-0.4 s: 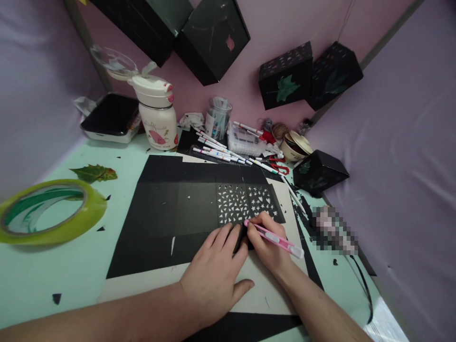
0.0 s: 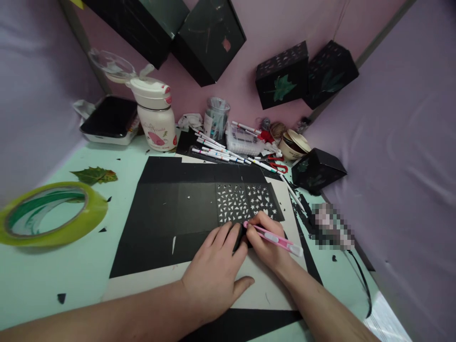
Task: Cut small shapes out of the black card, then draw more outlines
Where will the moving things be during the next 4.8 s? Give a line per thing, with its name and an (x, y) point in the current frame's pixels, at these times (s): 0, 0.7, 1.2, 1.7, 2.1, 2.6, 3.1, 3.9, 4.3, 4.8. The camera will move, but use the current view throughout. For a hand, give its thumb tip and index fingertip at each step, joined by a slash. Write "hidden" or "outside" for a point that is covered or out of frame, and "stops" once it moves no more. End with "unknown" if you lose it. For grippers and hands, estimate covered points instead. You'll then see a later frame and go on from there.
pink craft knife: (274, 238) (277, 216) (275, 219) (273, 215) stops
right hand: (248, 226)/(252, 234) (255, 218)/(253, 221) (253, 221)/(257, 224) (252, 222)/(254, 222) (252, 220)/(255, 221) (254, 216)/(258, 218) (253, 219)/(255, 220) (255, 216)/(260, 218) (254, 217)/(258, 218) (252, 220)/(256, 220)

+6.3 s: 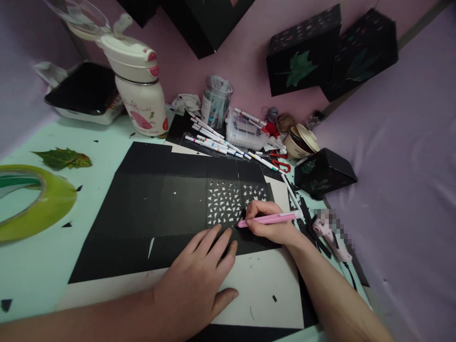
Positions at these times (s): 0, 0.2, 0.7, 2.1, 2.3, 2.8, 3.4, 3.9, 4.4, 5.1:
pink craft knife: (271, 219) (271, 219) (267, 220) (255, 230) (267, 216) (278, 228) (271, 260) (272, 265) stops
black card with cut-out shapes: (187, 204) (187, 205) (187, 204) (193, 203) (195, 207) (197, 220) (184, 232) (182, 229) stops
grey backing board: (259, 287) (259, 287) (259, 287) (259, 287) (259, 287) (259, 287) (259, 301) stops
left hand: (241, 291)/(239, 247) (240, 290)/(238, 246) (241, 291)/(238, 247) (238, 290)/(238, 247) (235, 287)/(238, 246) (239, 299)/(241, 255) (244, 316)/(243, 263) (246, 314)/(239, 259) (246, 312)/(240, 261) (245, 310)/(239, 260)
right hand: (247, 224)/(252, 226) (248, 223)/(253, 225) (246, 228)/(246, 225) (243, 218)/(236, 223) (252, 206)/(252, 205) (260, 224)/(252, 218) (249, 256)/(248, 257) (248, 255)/(248, 258) (247, 255)/(247, 257) (250, 253)/(250, 254)

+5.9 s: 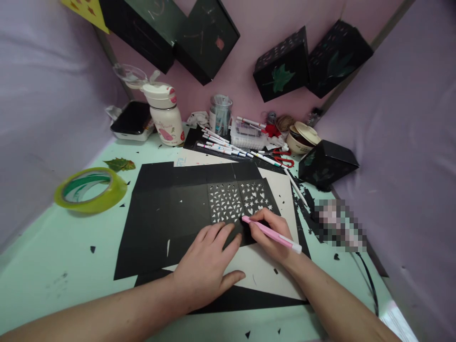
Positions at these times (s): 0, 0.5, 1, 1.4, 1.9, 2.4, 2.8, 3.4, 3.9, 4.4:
pink craft knife: (271, 234) (275, 229) (279, 230) (280, 223) (265, 211) (261, 215) stops
left hand: (244, 273)/(241, 237) (241, 270)/(237, 243) (240, 272)/(236, 241) (246, 286)/(239, 240) (246, 287)/(238, 241) (246, 280)/(240, 240) stops
right hand: (250, 224)/(252, 227) (254, 219)/(248, 216) (257, 219)/(252, 215) (256, 217)/(258, 216) (245, 216)/(250, 217) (242, 221)/(247, 221) (241, 222)/(246, 222) (243, 218)/(248, 219) (243, 218)/(249, 219) (242, 221)/(246, 221)

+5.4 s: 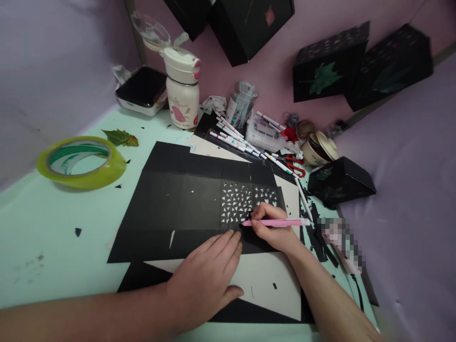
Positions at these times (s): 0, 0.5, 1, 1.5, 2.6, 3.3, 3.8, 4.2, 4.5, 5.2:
pink craft knife: (276, 223) (282, 228) (278, 238) (277, 239) (274, 258) (272, 256) (275, 258) (278, 248) (276, 252) (273, 250)
right hand: (252, 222)/(260, 226) (258, 223)/(257, 222) (254, 229)/(254, 232) (252, 229)/(252, 231) (253, 234)/(250, 241) (251, 235)/(247, 239) (253, 235)/(249, 243) (254, 236)/(253, 234) (252, 240)/(249, 240) (251, 242)/(245, 237)

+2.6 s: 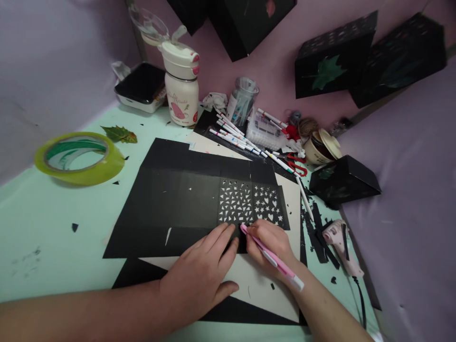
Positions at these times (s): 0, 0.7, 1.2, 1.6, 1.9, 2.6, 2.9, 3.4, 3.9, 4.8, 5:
pink craft knife: (271, 257) (269, 256) (273, 258) (276, 248) (273, 252) (270, 249) (271, 247) (272, 244) (276, 245) (272, 248) (272, 247)

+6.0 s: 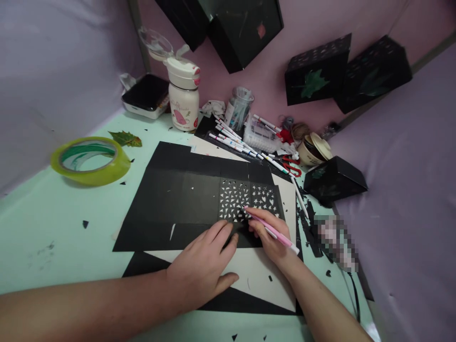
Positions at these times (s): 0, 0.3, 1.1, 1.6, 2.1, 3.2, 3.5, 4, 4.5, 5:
pink craft knife: (272, 231) (259, 228) (254, 226) (254, 230) (276, 217) (267, 223) (267, 225) (268, 227) (267, 234) (267, 235)
right hand: (251, 220)/(246, 210) (239, 222)/(236, 209) (241, 217)/(236, 204) (239, 221)/(235, 209) (260, 203)/(259, 194) (247, 221)/(243, 224) (248, 221)/(243, 224) (249, 218)/(243, 211) (246, 222)/(242, 222) (246, 221)/(241, 222)

